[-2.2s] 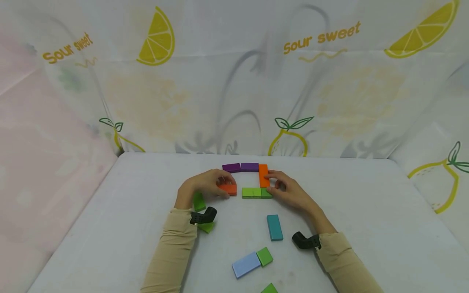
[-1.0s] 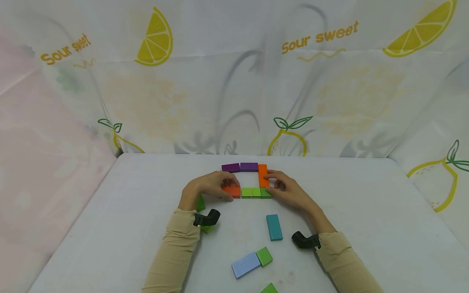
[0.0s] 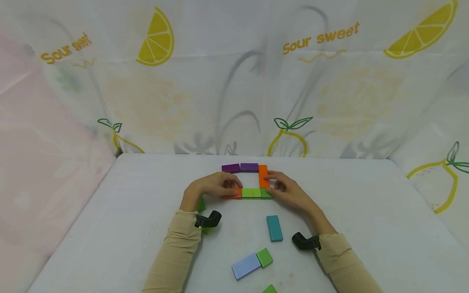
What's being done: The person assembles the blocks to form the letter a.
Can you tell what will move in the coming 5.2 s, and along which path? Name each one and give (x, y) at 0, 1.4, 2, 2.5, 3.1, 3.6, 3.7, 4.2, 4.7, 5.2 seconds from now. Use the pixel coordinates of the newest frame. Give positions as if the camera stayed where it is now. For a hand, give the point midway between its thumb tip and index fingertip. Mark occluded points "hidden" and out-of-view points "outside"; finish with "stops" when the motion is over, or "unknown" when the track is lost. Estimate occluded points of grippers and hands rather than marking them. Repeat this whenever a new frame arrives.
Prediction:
teal rectangular block: (274, 228) (273, 228) (274, 228) (273, 226) (270, 220) (269, 216) (269, 215) (268, 210) (266, 208) (267, 207)
right hand: (262, 186) (270, 230) (271, 230) (270, 228) (267, 222) (266, 218) (266, 218) (265, 212) stops

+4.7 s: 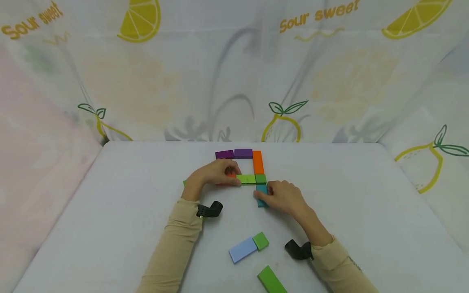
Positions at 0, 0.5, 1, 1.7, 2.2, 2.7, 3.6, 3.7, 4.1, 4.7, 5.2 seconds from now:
left hand: (236, 181) (236, 181) (236, 181) (235, 181) (235, 181) (235, 181) (236, 180) (236, 180) (234, 182) (234, 174) (213, 165)
right hand: (260, 198) (259, 197) (259, 197) (261, 186) (260, 186) (263, 193) (262, 192) (262, 191) (263, 192) (264, 188) (268, 188)

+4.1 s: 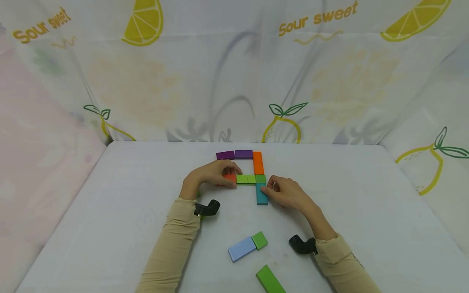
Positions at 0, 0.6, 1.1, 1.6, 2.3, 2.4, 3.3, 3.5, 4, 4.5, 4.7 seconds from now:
green rectangular block: (184, 182) (184, 182) (184, 182) (184, 182) (194, 190) (193, 190) (198, 189) (201, 189) (205, 189) stops
left hand: (234, 182) (234, 174) (214, 165) (187, 172) (189, 182) (189, 183) (194, 185) (196, 186) (200, 186) stops

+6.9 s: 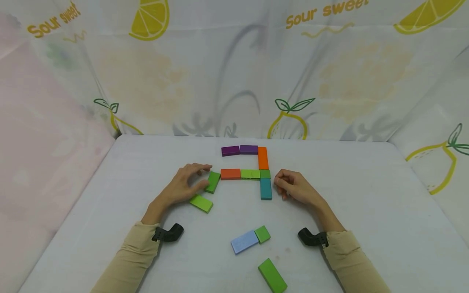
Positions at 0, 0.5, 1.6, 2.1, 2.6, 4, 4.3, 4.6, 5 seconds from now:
lime green rectangular block: (202, 203) (202, 203) (207, 210) (214, 209) (216, 208) (217, 203) stops
left hand: (205, 177) (192, 192) (198, 217) (207, 219) (210, 217) (212, 212) (214, 209) (212, 184) (209, 182)
right hand: (271, 184) (271, 184) (272, 184) (272, 184) (272, 184) (272, 184) (272, 184) (271, 184) (262, 199)

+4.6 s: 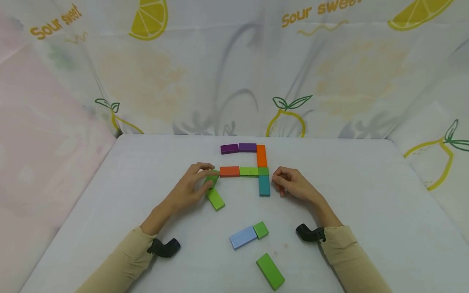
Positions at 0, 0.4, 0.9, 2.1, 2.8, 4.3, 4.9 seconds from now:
light blue rectangular block: (243, 238) (243, 238) (243, 238) (243, 238) (242, 237) (245, 219) (245, 215)
left hand: (210, 181) (208, 179) (208, 180) (211, 189) (215, 202) (207, 179) (209, 202)
right hand: (269, 182) (260, 196) (247, 213) (262, 196) (241, 236) (243, 222) (245, 219)

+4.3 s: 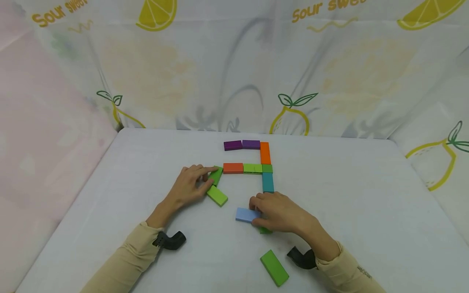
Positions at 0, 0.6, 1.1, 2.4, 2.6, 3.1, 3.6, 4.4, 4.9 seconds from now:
light blue rectangular block: (248, 216) (249, 212) (249, 210) (245, 208) (243, 207) (242, 206) (238, 205) stops
left hand: (211, 175) (213, 199) stops
right hand: (248, 219) (249, 216) (248, 214) (244, 211) (243, 211) (245, 209) (241, 208) stops

